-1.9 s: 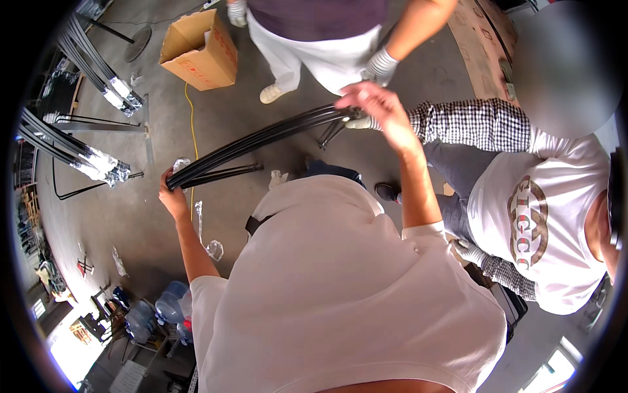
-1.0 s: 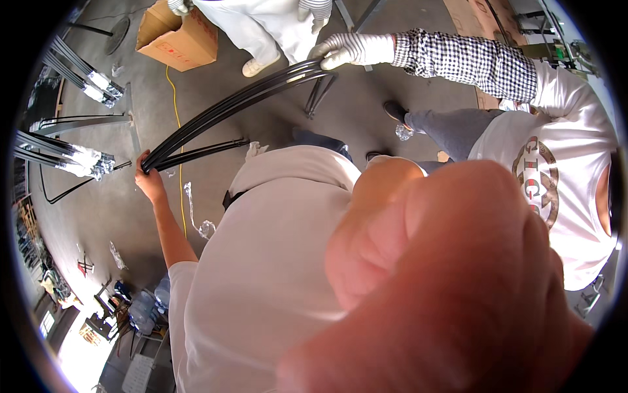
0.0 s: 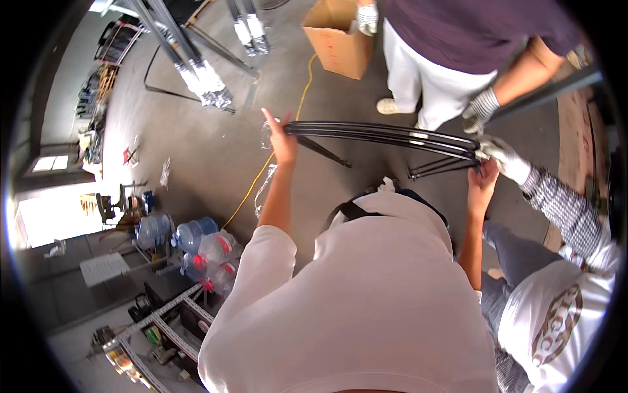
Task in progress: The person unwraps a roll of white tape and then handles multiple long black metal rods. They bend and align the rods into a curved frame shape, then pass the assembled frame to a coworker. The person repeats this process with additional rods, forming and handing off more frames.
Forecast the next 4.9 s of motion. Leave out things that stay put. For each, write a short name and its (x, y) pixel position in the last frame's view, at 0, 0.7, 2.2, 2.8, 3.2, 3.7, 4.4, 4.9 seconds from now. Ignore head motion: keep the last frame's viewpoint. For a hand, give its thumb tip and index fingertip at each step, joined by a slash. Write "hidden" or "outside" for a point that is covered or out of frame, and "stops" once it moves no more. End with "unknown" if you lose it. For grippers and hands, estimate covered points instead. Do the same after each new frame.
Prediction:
bundle of black U-shaped metal rods: (385, 133) (386, 131) (384, 137) (381, 143) (377, 139) (368, 140) (352, 37) (495, 99)
single black U-shaped metal rod: hidden hidden hidden hidden hidden hidden (393, 147) (409, 178)
left hand: (288, 130)/(261, 110) (282, 124)/(284, 107) (290, 133)/(276, 108) (303, 142)/(298, 126) (322, 142)/(330, 121) (349, 165)/(347, 152) (361, 131)/(370, 131) (398, 153)/(407, 160)
right hand: (472, 170)/(490, 158) (467, 160)/(480, 145) (471, 161)/(477, 146) (465, 167)/(467, 154) (431, 155)/(430, 141) (420, 157)/(421, 145) (495, 80)/(499, 60) unknown

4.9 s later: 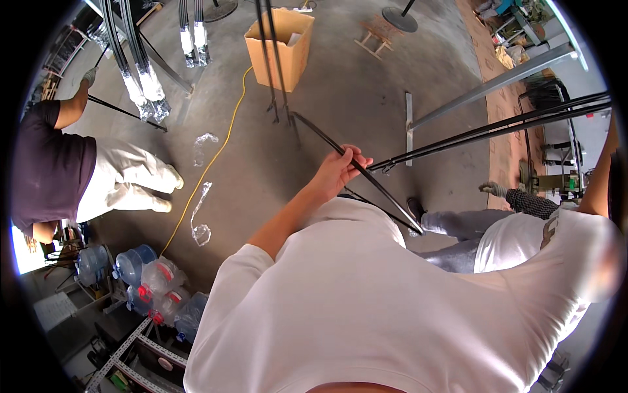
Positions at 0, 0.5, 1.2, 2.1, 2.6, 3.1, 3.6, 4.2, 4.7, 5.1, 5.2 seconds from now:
bundle of black U-shaped metal rods: (444, 90) (496, 136) (494, 105) (451, 122) (451, 127) (455, 135) (455, 132) (449, 134) (452, 133) (459, 130) (458, 127)
single black U-shaped metal rod: (361, 170) (350, 171) (279, 136) (180, 195) (164, 220) (153, 221) (155, 209) hidden hidden hidden hidden
left hand: (349, 148)/(358, 154) (338, 148)/(345, 148) (251, 127)/(263, 124) (162, 227)/(165, 222) (157, 244)/(155, 237) (149, 249)/(147, 242) (152, 236)/(150, 231) (191, 153)/(164, 134) (266, 71)/(254, 45) (153, 179)/(130, 178) (140, 192)/(118, 197)

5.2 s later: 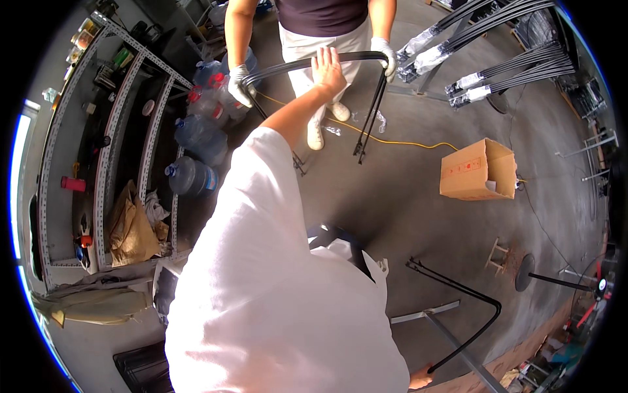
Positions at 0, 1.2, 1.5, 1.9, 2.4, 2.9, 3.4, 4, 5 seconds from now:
bundle of black U-shaped metal rods: (446, 358) (445, 360) (447, 359) (444, 360) (445, 358) (441, 362) (441, 353) (465, 328) (478, 292)
left hand: (339, 71)/(330, 47) (303, 90)/(310, 58) (304, 91)/(309, 59) (312, 89)/(311, 63) (311, 91)/(307, 63) (308, 97)/(304, 70) (298, 91)/(298, 68) (306, 103)/(301, 76) unknown
right hand: (425, 368)/(426, 371) (435, 364)/(431, 370) (436, 363)/(432, 369) (435, 363)/(430, 370) (435, 363)/(433, 369) (432, 364)/(428, 371) (437, 359)/(424, 360) (466, 331)/(456, 333) (478, 295)/(468, 301)

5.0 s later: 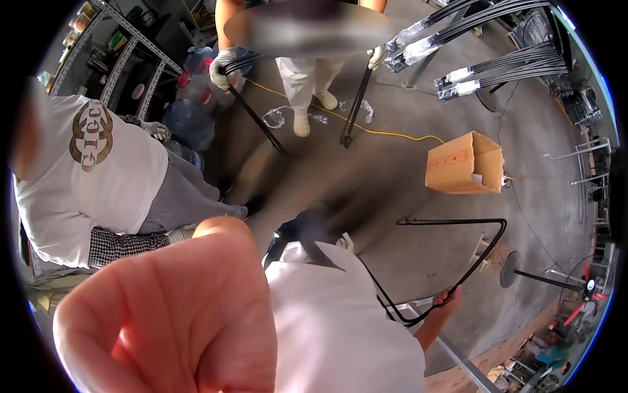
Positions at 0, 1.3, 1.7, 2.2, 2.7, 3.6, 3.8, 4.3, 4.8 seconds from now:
bundle of black U-shaped metal rods: (461, 281) (447, 190) (397, 146) (360, 132) (358, 127) (361, 129) (363, 128) (371, 132) (365, 138)
left hand: outside (378, 221)/(395, 198) (338, 157)/(337, 156) (280, 119)/(279, 139) (288, 107)/(285, 123) (292, 110)/(288, 128) (286, 112)/(285, 129) (278, 132)/(287, 119) (275, 139)/(285, 121)
right hand: (461, 284)/(451, 289) (449, 193)/(441, 194) (397, 142)/(393, 143) (401, 130)/(393, 127) (413, 130)/(411, 115) (409, 130)/(409, 115) (406, 130)/(409, 115) (419, 121)/(409, 115) (426, 129)/(416, 122)

